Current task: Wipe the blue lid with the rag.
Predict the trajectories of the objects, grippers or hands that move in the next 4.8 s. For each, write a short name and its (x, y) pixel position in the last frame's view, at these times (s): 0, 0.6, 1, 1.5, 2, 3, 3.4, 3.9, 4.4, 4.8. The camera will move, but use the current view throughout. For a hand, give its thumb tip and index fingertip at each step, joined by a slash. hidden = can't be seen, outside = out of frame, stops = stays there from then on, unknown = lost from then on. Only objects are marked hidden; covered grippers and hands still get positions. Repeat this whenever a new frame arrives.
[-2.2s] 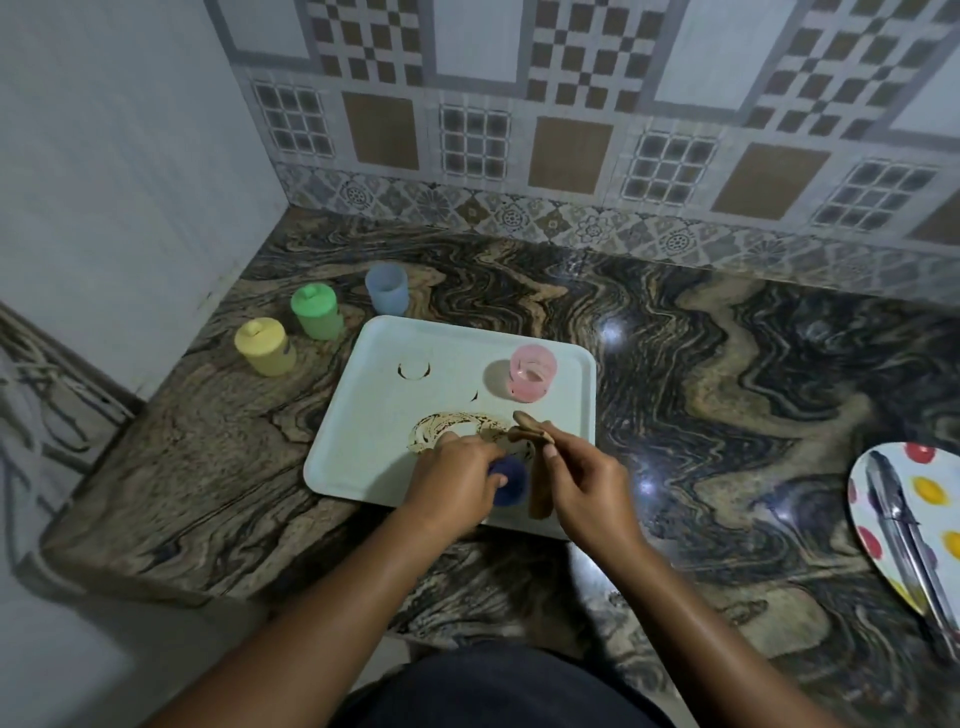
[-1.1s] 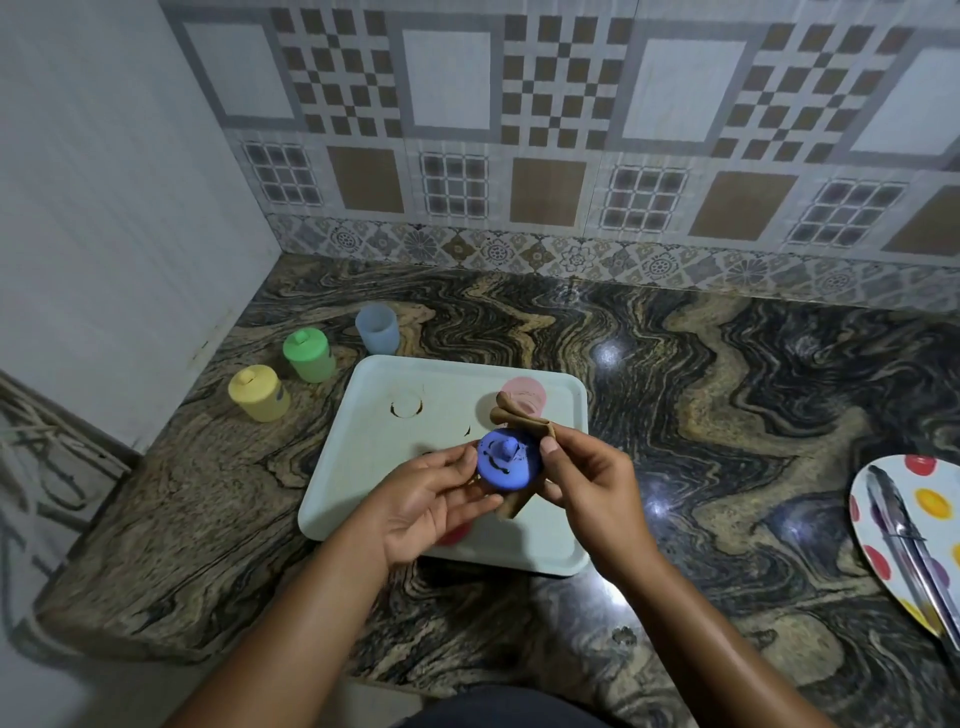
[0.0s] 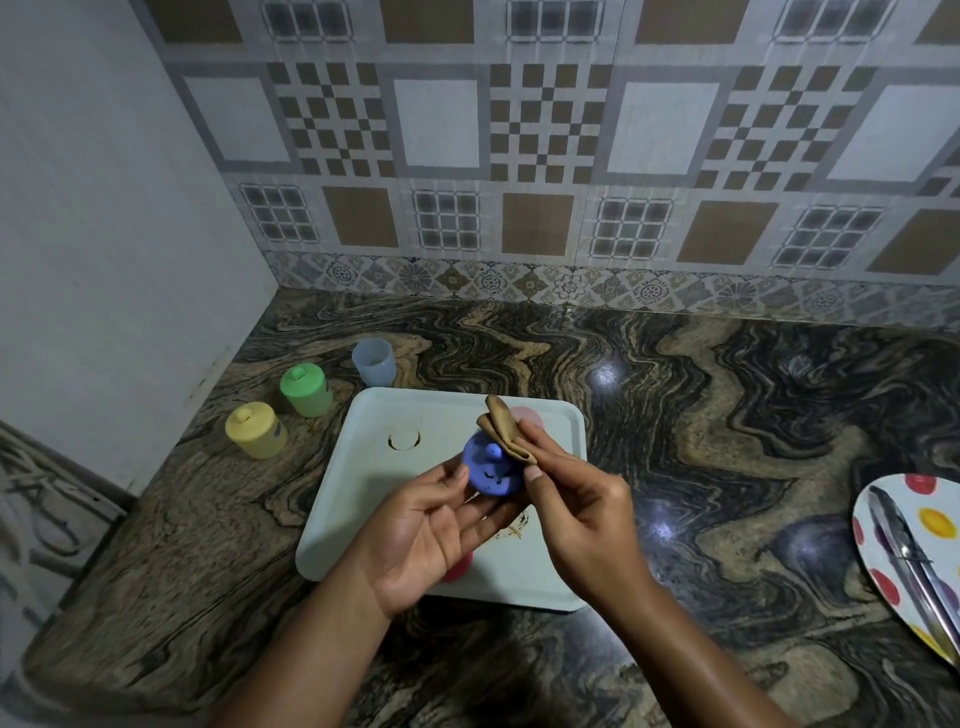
blue lid: (494, 464) (486, 461) (489, 483) (470, 466) (470, 442) (429, 434) (393, 426) (397, 404) (373, 405) (399, 441)
brown rag: (507, 432) (503, 434) (489, 428) (483, 430) (486, 419) (444, 404) (420, 416) (423, 404) (411, 409) (417, 411)
left hand: (476, 475)/(504, 451) (460, 465)/(493, 449) (450, 442)/(496, 455) (438, 455)/(476, 445) (449, 456)/(468, 421) (408, 439)/(432, 427) (374, 440)/(399, 429) (381, 416)/(401, 398) (371, 427)/(372, 409) (386, 446)/(396, 439)
right hand: (529, 472)/(509, 436) (522, 477)/(507, 441) (520, 466)/(497, 431) (513, 464)/(489, 428) (518, 455)/(497, 420) (479, 436)/(449, 405) (449, 433)/(424, 398) (454, 425)/(424, 390) (441, 429)/(413, 392) (447, 428)/(410, 401)

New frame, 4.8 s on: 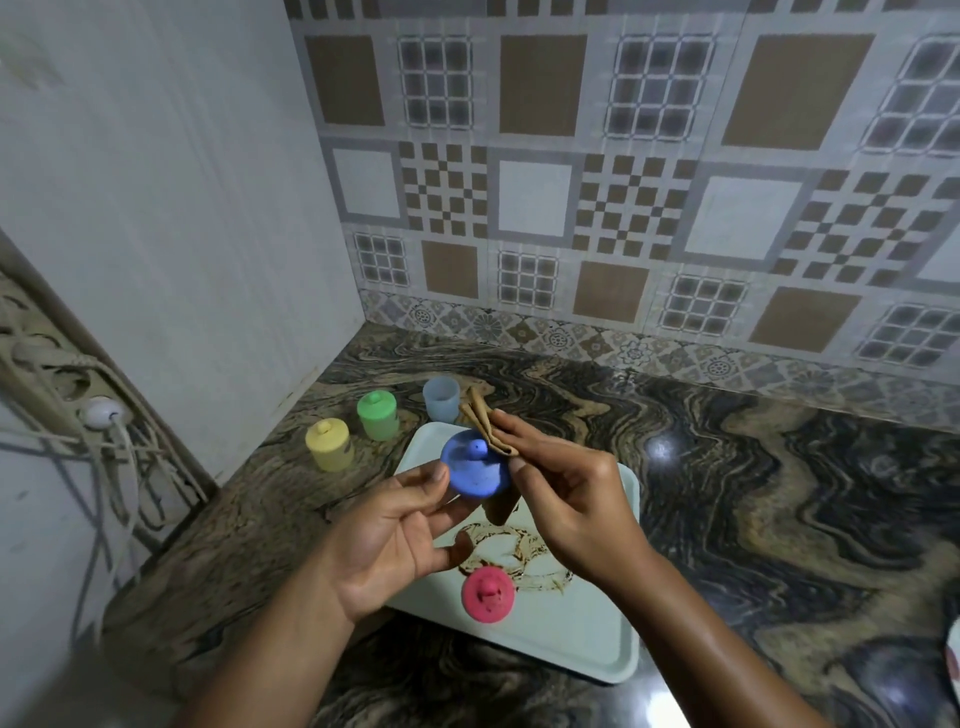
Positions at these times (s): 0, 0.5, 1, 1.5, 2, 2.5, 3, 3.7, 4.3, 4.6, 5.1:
blue lid: (475, 464) (474, 466) (469, 452) (472, 446) (492, 459) (492, 458) (495, 451) (494, 431) (487, 422) (508, 444) (504, 446)
brown rag: (494, 440) (500, 470) (500, 464) (494, 438) (507, 432) (508, 431) (520, 434) (520, 435) (515, 428) (533, 432) (532, 444)
left hand: (465, 465)/(473, 462) (455, 474)/(467, 448) (457, 466)/(478, 439) (472, 437)/(486, 431) (487, 470)/(495, 450) (486, 460)/(501, 449) (489, 471)/(493, 451) (476, 451)/(495, 432) (483, 442)/(502, 424) (484, 448)/(503, 435) (481, 444)/(511, 438)
right hand: (518, 460)/(490, 429) (523, 485)/(498, 452) (523, 484)/(497, 451) (515, 468)/(495, 432) (532, 462)/(511, 426) (535, 463)/(514, 429) (541, 464)/(522, 431) (541, 464)/(522, 428) (531, 469)/(517, 427) (548, 464)/(531, 434) (546, 481)/(532, 441)

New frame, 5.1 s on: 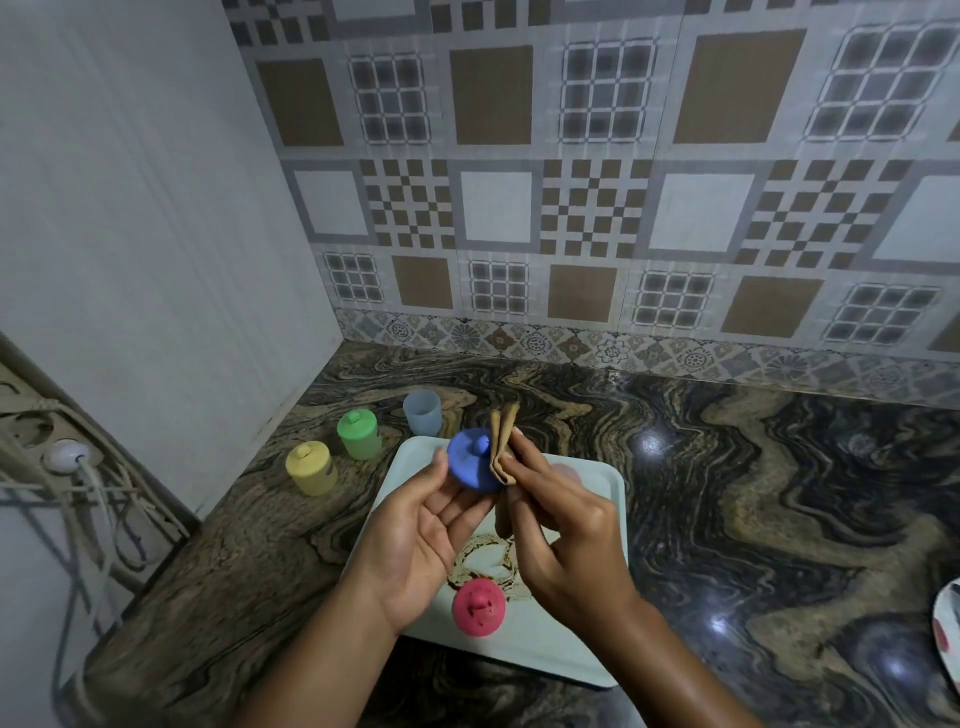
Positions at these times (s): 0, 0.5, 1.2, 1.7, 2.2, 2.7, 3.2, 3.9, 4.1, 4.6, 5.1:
brown rag: (502, 453) (497, 454) (505, 451) (496, 457) (496, 448) (493, 442) (501, 433) (490, 446) (503, 459) (495, 437) (506, 436)
left hand: (451, 458)/(483, 449) (453, 463)/(481, 453) (453, 462)/(480, 450) (448, 457)/(473, 439) (466, 471)/(477, 443) (471, 483)/(481, 450) (472, 474)/(484, 448) (465, 467)/(480, 440) (456, 463)/(469, 447) (458, 463)/(470, 445) (469, 473)/(485, 455)
right hand: (519, 490)/(503, 450) (515, 496)/(501, 455) (521, 475)/(500, 447) (515, 488)/(493, 455) (512, 487)/(495, 451) (511, 477)/(492, 441) (521, 467)/(505, 430) (509, 488)/(493, 446) (517, 486)/(498, 451) (515, 473)/(501, 433) (524, 468)/(505, 433)

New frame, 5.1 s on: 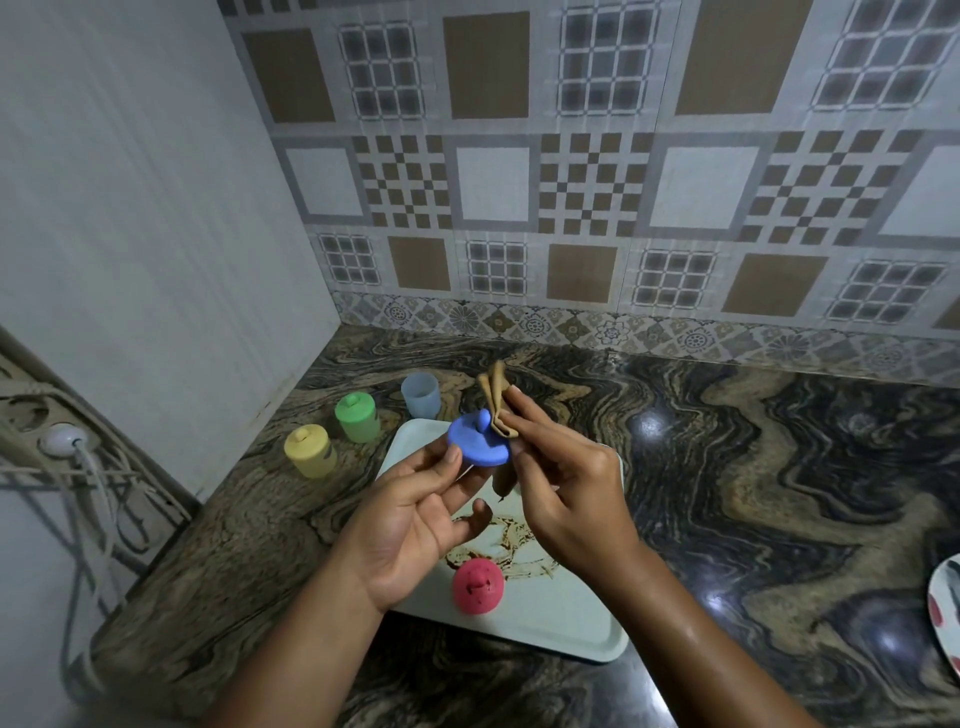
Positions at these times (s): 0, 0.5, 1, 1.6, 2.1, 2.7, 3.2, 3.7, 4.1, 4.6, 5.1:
blue lid: (478, 440) (455, 432) (460, 431) (458, 425) (472, 436) (449, 427) (469, 447) (477, 464) (477, 455) (476, 458) (483, 473)
brown rag: (501, 416) (480, 442) (484, 419) (485, 427) (490, 412) (481, 438) (504, 459) (502, 456) (502, 450) (508, 441) (500, 441)
left hand: (464, 453)/(481, 435) (446, 445)/(464, 427) (465, 459)/(472, 421) (456, 443)/(464, 416) (471, 461)/(485, 427) (454, 452)/(447, 445) (442, 449)/(444, 431) (467, 462)/(463, 440) (467, 458)/(463, 436) (454, 454)/(465, 426) (456, 478)/(465, 449)
right hand: (520, 448)/(501, 413) (504, 479)/(484, 444) (504, 456)/(488, 415) (503, 469)/(486, 428) (512, 454)/(495, 413) (500, 482)/(479, 441) (527, 442)/(498, 432) (520, 458)/(495, 438) (526, 457)/(500, 434) (526, 439)/(503, 428) (524, 446)/(501, 429)

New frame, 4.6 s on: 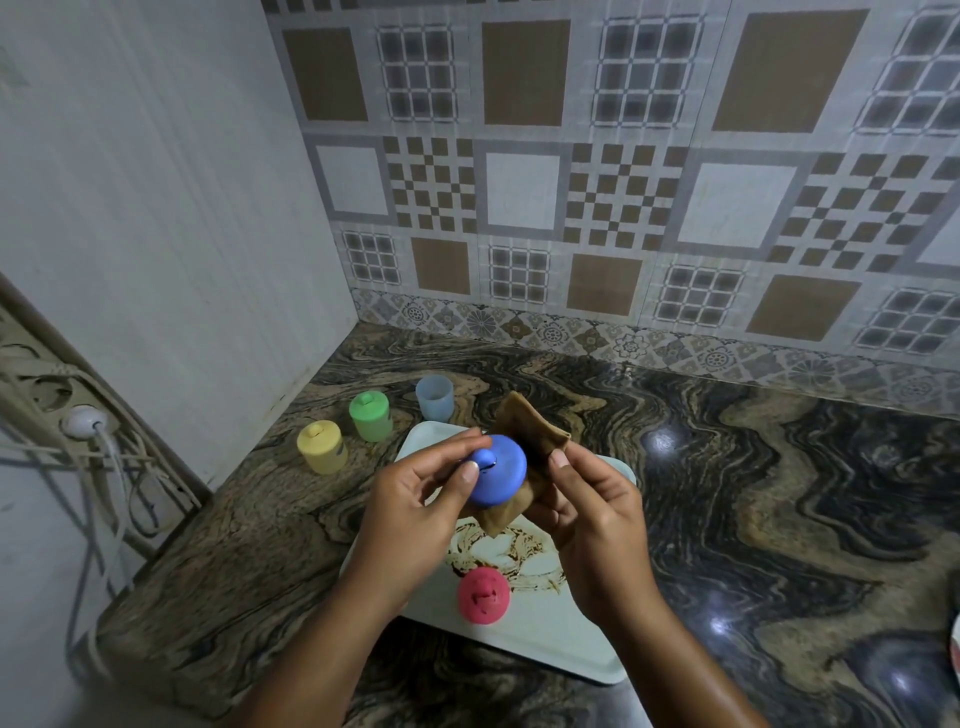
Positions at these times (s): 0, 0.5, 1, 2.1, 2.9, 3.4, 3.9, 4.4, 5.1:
blue lid: (494, 468) (501, 484) (487, 473) (477, 466) (475, 457) (470, 461) (467, 463) (482, 460) (476, 482)
brown rag: (528, 453) (520, 453) (505, 445) (502, 464) (508, 469) (496, 448) (493, 450) (516, 460) (500, 487)
left hand: (471, 462)/(484, 434) (473, 488)/(481, 458) (464, 468)/(496, 464) (470, 466)/(485, 467) (458, 455)/(473, 465) (463, 459)/(477, 462) (459, 459)/(469, 460) (465, 465)/(476, 467) (468, 472)/(470, 457)
right hand: (546, 452)/(523, 439) (545, 459)/(521, 440) (527, 486)/(506, 452) (516, 495)/(494, 460) (527, 461)/(507, 429) (517, 479)/(492, 470) (512, 484)/(483, 464) (535, 445)/(514, 424) (515, 487)/(497, 455)

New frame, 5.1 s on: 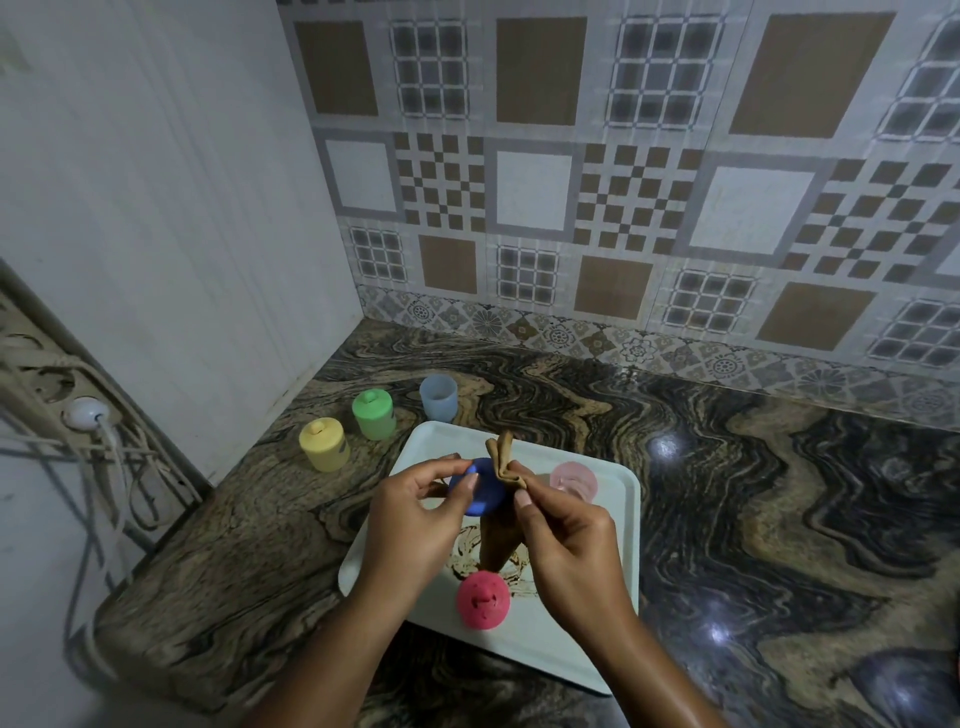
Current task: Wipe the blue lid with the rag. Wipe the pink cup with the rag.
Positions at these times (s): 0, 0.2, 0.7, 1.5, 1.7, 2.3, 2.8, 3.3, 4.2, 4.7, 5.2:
blue lid: (480, 486) (457, 456) (438, 373) (445, 386) (444, 385) (442, 374) (442, 385) (442, 385) (442, 385) hidden hidden
brown rag: (504, 492) (506, 464) (472, 358) (472, 373) (471, 374) (479, 363) (599, 445) (614, 505) (602, 472) (625, 426) (633, 418)
pink cup: (571, 483) (571, 483) (571, 483) (571, 483) (571, 483) (571, 483) (571, 483) (574, 489) (575, 439) (588, 427) (590, 418)
left hand: (472, 476)/(474, 460) (451, 447)/(452, 435) (438, 364)/(438, 362) (437, 381)/(436, 375) (436, 382)/(440, 377) (437, 356)/(430, 347) (532, 441)/(538, 428) (560, 497)/(573, 480) (574, 409)/(571, 410) (571, 396)/(578, 392) (565, 386)/(583, 375)
right hand: (520, 493)/(501, 459) (523, 463)/(504, 425) (480, 366)/(473, 352) (485, 362)/(481, 353) (482, 365)/(477, 351) (495, 345)/(486, 338) (624, 431)/(608, 425) (635, 503)/(619, 493) (623, 477)/(616, 444) (590, 474)/(628, 420) (600, 464)/(647, 409)

